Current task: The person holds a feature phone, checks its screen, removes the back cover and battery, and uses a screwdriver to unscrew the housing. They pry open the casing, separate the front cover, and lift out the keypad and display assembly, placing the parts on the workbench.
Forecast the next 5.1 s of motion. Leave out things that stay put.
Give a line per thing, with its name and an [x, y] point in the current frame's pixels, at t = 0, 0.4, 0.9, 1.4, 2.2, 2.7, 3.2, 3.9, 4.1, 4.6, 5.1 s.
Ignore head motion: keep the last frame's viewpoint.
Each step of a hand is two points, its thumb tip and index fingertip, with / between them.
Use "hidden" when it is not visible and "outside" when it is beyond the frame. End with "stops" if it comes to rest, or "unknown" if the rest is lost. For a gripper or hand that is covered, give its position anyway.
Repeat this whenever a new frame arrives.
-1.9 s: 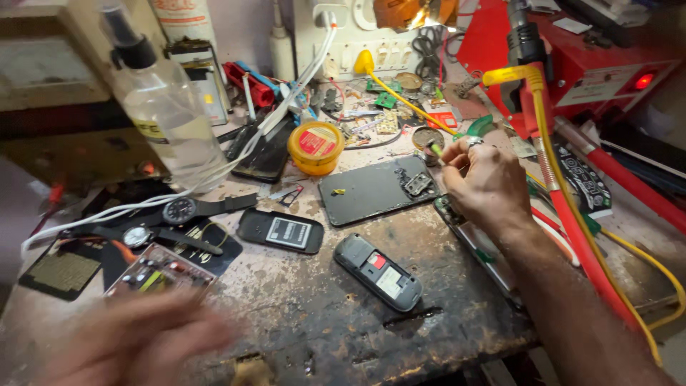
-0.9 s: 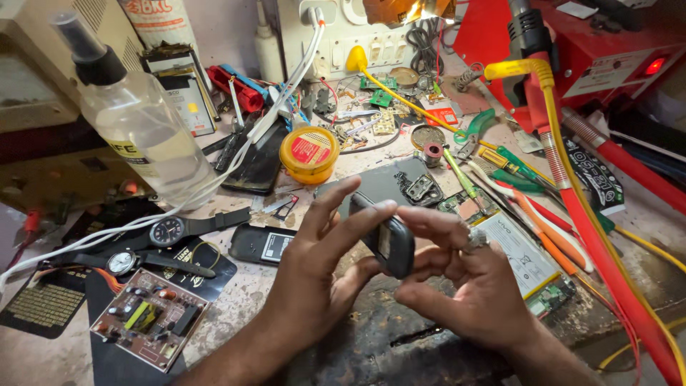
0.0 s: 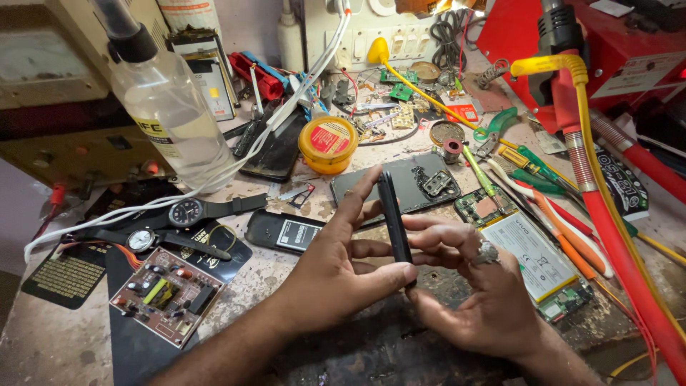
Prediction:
feature phone front casing with keypad: [393, 225] [394, 226] [395, 224] [387, 218] [378, 224] [378, 225] [385, 226] [382, 244] [386, 247] [394, 253] [392, 250]
dark grey phone rear housing: [398, 225] [398, 226] [399, 224] [388, 218] [378, 223] [378, 224] [386, 225] [385, 244] [388, 247] [396, 252] [394, 247]
red SIM card: hidden hidden [395, 222] [393, 205] [385, 218] [385, 220] [391, 220] [393, 240] [395, 246] [405, 255] [399, 253]
left hand: [407, 275]/[375, 165] [409, 276]/[368, 169] [419, 274]/[363, 172] [379, 222]/[356, 158] [375, 217]/[384, 187] [374, 217]/[384, 185] [375, 220]/[385, 183] [389, 245]/[395, 218] [383, 245]/[394, 224] [395, 251]/[407, 226] [403, 252]/[408, 227]
right hand: [412, 294]/[423, 238] [414, 286]/[423, 225] [428, 278]/[421, 212] [427, 268]/[414, 207] [383, 286]/[393, 212] [387, 285]/[388, 220] [388, 287]/[398, 214] [408, 250]/[411, 222] [418, 243]/[422, 209] [420, 242]/[421, 205] [425, 246]/[422, 206]

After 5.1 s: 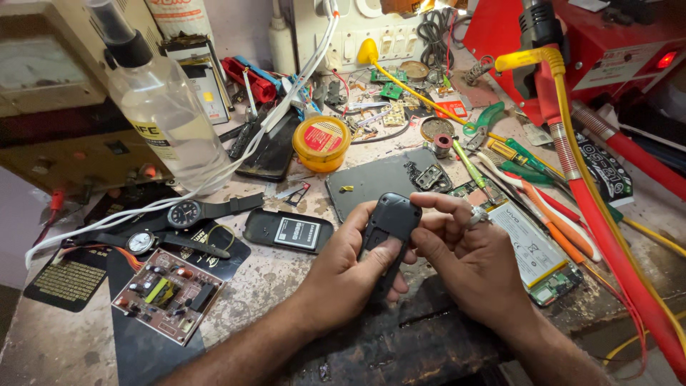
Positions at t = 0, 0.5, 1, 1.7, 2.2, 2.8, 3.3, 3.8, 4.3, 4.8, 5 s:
feature phone front casing with keypad: [386, 241] [397, 240] [388, 245] [398, 236] [398, 243] [400, 245] [401, 252] [403, 253] [403, 249] [382, 231] [381, 232]
dark grey phone rear housing: [388, 238] [400, 240] [389, 245] [398, 237] [398, 246] [400, 248] [401, 254] [404, 255] [404, 251] [387, 229] [386, 230]
red SIM card: [393, 243] [408, 239] [400, 242] hidden hidden hidden hidden [409, 265] [409, 262] [393, 238] [394, 237]
left hand: [398, 243]/[402, 219] [384, 225]/[408, 191] [384, 239]/[404, 209] [406, 249]/[405, 215] [405, 257]/[401, 232] [401, 256]/[397, 240] [404, 267]/[408, 250] [390, 273]/[415, 250] [398, 267]/[416, 240] [388, 253]/[380, 228] [388, 254]/[390, 203]
right hand: [418, 237]/[414, 198] [419, 236]/[419, 192] [420, 241]/[421, 199] [430, 248]/[426, 211] [427, 255]/[428, 228] [427, 245]/[421, 230] [424, 236]/[415, 230] [426, 235]/[415, 226] [425, 231]/[421, 208] [399, 245]/[420, 244] [402, 249]/[417, 233]

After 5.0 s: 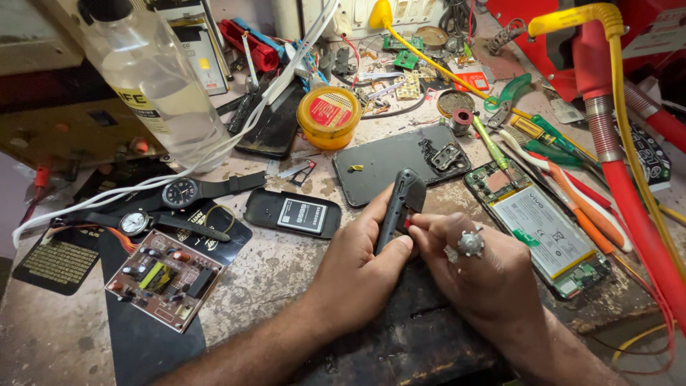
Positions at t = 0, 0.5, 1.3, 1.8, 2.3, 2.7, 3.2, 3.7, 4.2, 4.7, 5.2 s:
feature phone front casing with keypad: [394, 217] [409, 217] [408, 220] [409, 221] [410, 222] [413, 225] [408, 222] [392, 218] [389, 207] [393, 214] [388, 218]
dark grey phone rear housing: [400, 214] [415, 212] [413, 216] [415, 218] [416, 219] [417, 221] [413, 220] [392, 218] [393, 207] [411, 208] [464, 177]
red SIM card: [408, 223] hidden hidden hidden hidden hidden [417, 227] [442, 211] [436, 217] [431, 221] [425, 226]
left hand: [402, 241]/[404, 185] [415, 232]/[414, 180] [409, 224]/[417, 181] [410, 227]/[418, 184] [410, 226]/[418, 183] [414, 231]/[423, 186] [407, 227]/[415, 179] [380, 217]/[399, 186] [376, 197]/[379, 150] [386, 206]/[377, 149] [387, 231]/[379, 159]
right hand: [416, 235]/[435, 219] [422, 240]/[441, 249] [422, 231]/[448, 249] [423, 230]/[448, 248] [425, 230]/[449, 246] [424, 235]/[449, 250] [417, 245]/[443, 260] [447, 225]/[464, 229] [401, 269]/[415, 223] [418, 272]/[427, 237] [450, 218]/[464, 198]

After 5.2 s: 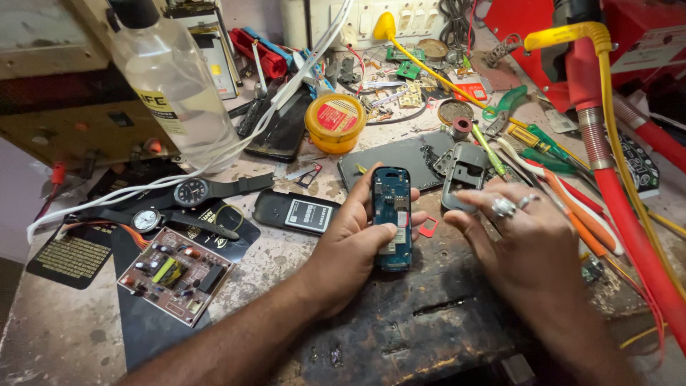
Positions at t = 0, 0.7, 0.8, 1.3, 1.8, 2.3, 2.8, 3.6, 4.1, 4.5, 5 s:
feature phone front casing with keypad: [391, 219] [410, 216] [414, 218] [418, 220] [362, 202] [234, 120] [265, 138] [275, 142] [342, 192] [359, 194] [369, 197]
blue phone circuit board with display: [392, 219] [413, 216] [417, 217] [388, 209] [362, 202] [234, 120] [265, 138] [275, 142] [342, 192] [360, 194] [371, 197]
red SIM card: [427, 227] hidden hidden hidden [422, 231] [369, 222] [316, 214] stops
left hand: [390, 232]/[383, 163] [407, 253]/[409, 166] [412, 254]/[415, 164] [426, 262]/[427, 166] [365, 191]/[353, 132] [227, 110]/[207, 68] [261, 123]/[250, 85] [271, 128]/[263, 92] [342, 180]/[343, 140] [337, 165]/[352, 131] [357, 174]/[353, 120]
right hand: [451, 220]/[463, 201] [423, 230]/[429, 220] [425, 233]/[430, 221] [432, 227]/[438, 206] [430, 230]/[434, 214] [420, 231]/[435, 216] [324, 204]/[324, 203] [347, 173]/[345, 168] [441, 218]/[410, 209] [445, 242]/[426, 232] [395, 252]/[398, 225]

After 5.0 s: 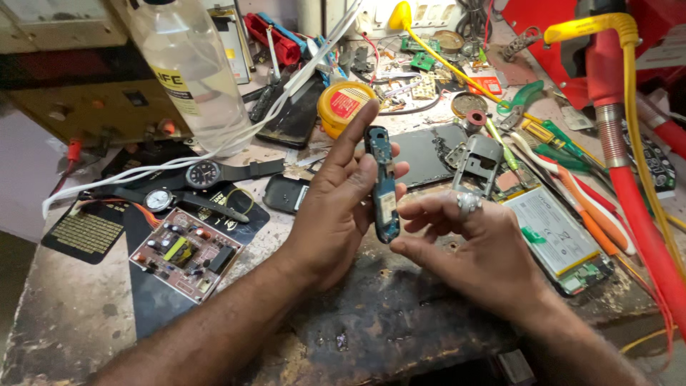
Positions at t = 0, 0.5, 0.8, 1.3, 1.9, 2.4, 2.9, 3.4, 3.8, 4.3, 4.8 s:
feature phone front casing with keypad: [381, 184] [387, 190] [400, 194] [392, 192] [425, 217] [428, 212] [428, 214] [424, 214] [425, 200] [437, 207] [437, 212]
blue phone circuit board with display: [383, 184] [389, 192] [400, 197] [393, 195] [427, 216] [428, 213] [429, 214] [425, 213] [425, 202] [431, 212] [428, 214]
left hand: [370, 160]/[368, 107] [382, 166]/[383, 120] [409, 205]/[394, 128] [405, 208]/[392, 123] [431, 257]/[429, 151] [434, 252]/[426, 150] [438, 250]/[445, 156] [426, 237]/[437, 165] [408, 231]/[441, 195] [416, 251]/[454, 216] [402, 250]/[435, 195]
right hand: [404, 241]/[409, 214] [407, 247]/[421, 242] [412, 253]/[434, 248] [415, 249]/[419, 232] [439, 229]/[450, 188] [446, 226]/[456, 187] [448, 228]/[459, 189] [436, 209]/[448, 182] [432, 165]/[440, 150] [426, 178]/[437, 162] [422, 182]/[439, 168]

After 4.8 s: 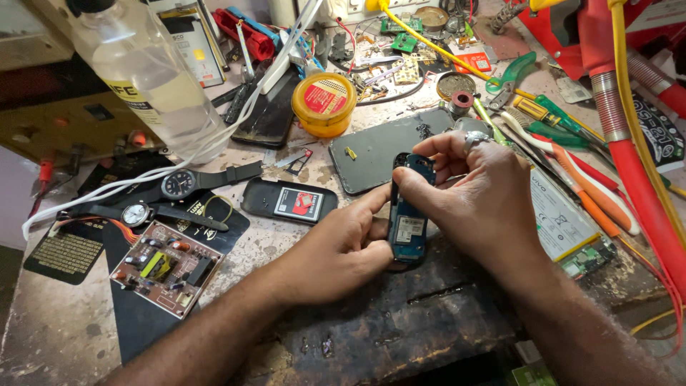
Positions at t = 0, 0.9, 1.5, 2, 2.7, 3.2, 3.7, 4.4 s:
feature phone front casing with keypad: [409, 212] [388, 196] [396, 234] [414, 167] [444, 132] stops
blue phone circuit board with display: [412, 209] [446, 185] [407, 212] [379, 169] [386, 191] [410, 183] [386, 213] [416, 212]
left hand: [386, 249]/[418, 188] [381, 208]/[380, 162] [413, 234]/[411, 236] [381, 189]/[397, 185] [378, 195]/[390, 164] [392, 195]/[412, 200] [363, 176]/[414, 186] [415, 257]/[422, 157]
right hand: [401, 176]/[420, 159] [471, 137]/[448, 115] [419, 163]/[398, 152] [436, 153]/[440, 126] [416, 175]/[406, 135] [417, 196]/[416, 157] [434, 191]/[426, 162] [440, 192]/[435, 179]

